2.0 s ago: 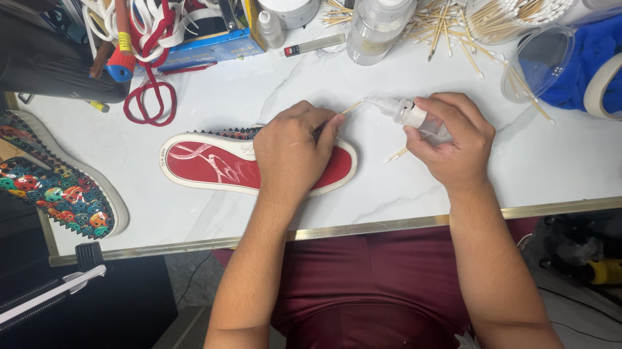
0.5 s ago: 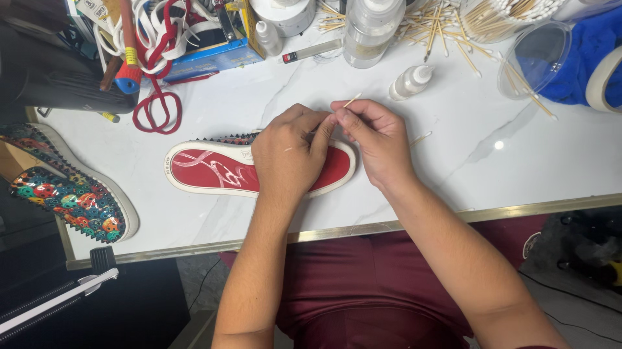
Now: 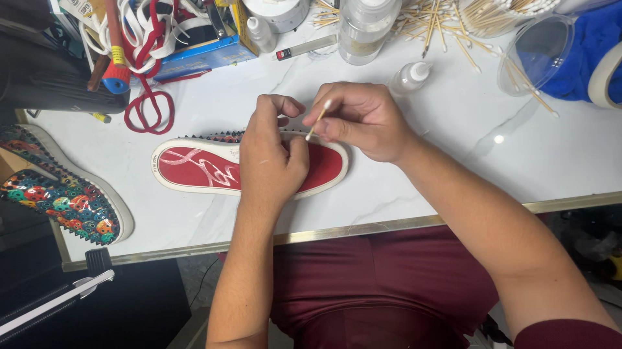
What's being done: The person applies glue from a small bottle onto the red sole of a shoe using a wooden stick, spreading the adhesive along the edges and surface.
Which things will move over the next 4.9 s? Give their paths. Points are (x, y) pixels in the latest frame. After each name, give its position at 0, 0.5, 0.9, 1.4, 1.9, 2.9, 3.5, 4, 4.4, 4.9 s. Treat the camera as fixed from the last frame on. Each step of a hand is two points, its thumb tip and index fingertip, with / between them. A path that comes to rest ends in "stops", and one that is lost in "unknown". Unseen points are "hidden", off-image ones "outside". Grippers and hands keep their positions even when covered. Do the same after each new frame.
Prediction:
wooden cotton swab: (318, 120) (502, 194) (419, 161) (344, 147) (341, 143) (345, 166) (345, 162) (348, 158) (344, 161) (347, 151)
wooden cotton swab: hidden (476, 182) (408, 141) hidden hidden (405, 138) stops
left hand: (292, 135)/(289, 112) (292, 146)/(289, 129) (291, 141)/(288, 128) (283, 146)/(283, 137) (283, 146)/(283, 137) (283, 146)/(285, 138) (285, 145)/(287, 138) stops
right hand: (324, 127)/(318, 123) (500, 197)/(495, 201) (416, 160)/(413, 155) (350, 149)/(348, 142) (355, 144)/(346, 142) (353, 169)/(349, 165) (353, 167)/(350, 162) (354, 164)/(352, 160) (354, 164)/(350, 159) (355, 155)/(351, 150)

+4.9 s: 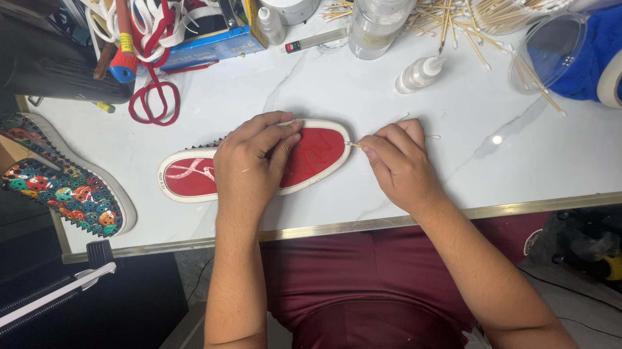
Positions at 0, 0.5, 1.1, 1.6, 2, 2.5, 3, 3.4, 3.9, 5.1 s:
studded sneaker with red sole: (255, 161) (256, 161) (262, 162) (270, 163) (272, 166) (272, 166) (273, 166) stops
wooden cotton swab: (358, 145) (363, 146) (360, 156) (364, 144) (360, 149) (371, 134) (360, 147) stops
left hand: (297, 134)/(298, 128) (298, 134)/(298, 128) (314, 194)/(302, 116) (324, 185)/(301, 113) (328, 185)/(300, 113) (329, 186)/(301, 114) (329, 186)/(302, 114) (329, 186)/(301, 115) (330, 185)/(301, 113) (330, 179)/(298, 109)
right hand: (366, 149)/(361, 144) (367, 152)/(366, 150) (366, 161)/(364, 156) (369, 151)/(368, 147) (368, 150)/(366, 145) (376, 140)/(373, 136) (369, 148)/(367, 143) stops

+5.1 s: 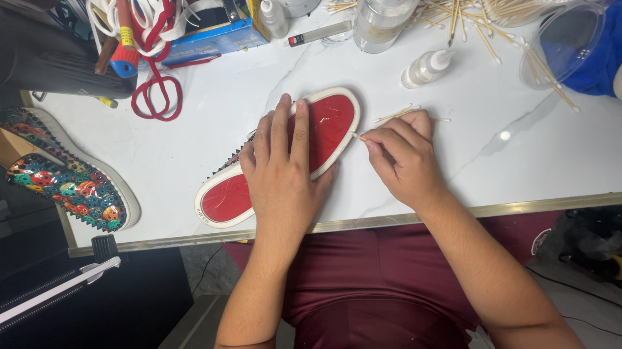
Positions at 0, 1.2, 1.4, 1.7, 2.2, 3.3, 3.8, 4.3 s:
wooden cotton swab: (363, 139) (362, 135) (357, 144) (357, 147) (364, 136) (353, 153) (357, 143) (353, 150)
left hand: (332, 174)/(299, 102) (330, 174)/(299, 101) (334, 172)/(299, 100) (333, 171)/(299, 101) (333, 172)/(298, 101) (336, 169)/(299, 101) (324, 182)/(302, 100) (291, 192)/(255, 125)
right hand: (369, 142)/(367, 138) (366, 143)/(363, 138) (364, 147)/(359, 141) (364, 151)/(360, 146) (369, 142)/(366, 136) (357, 159)/(355, 154) (363, 149)/(361, 148) (359, 151)/(355, 146)

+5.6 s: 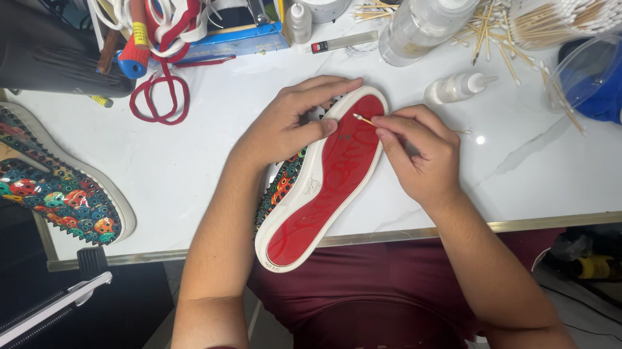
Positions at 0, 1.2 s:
wooden cotton swab: (370, 122) (349, 160)
right hand: (380, 130)/(376, 118) (362, 169)/(355, 157)

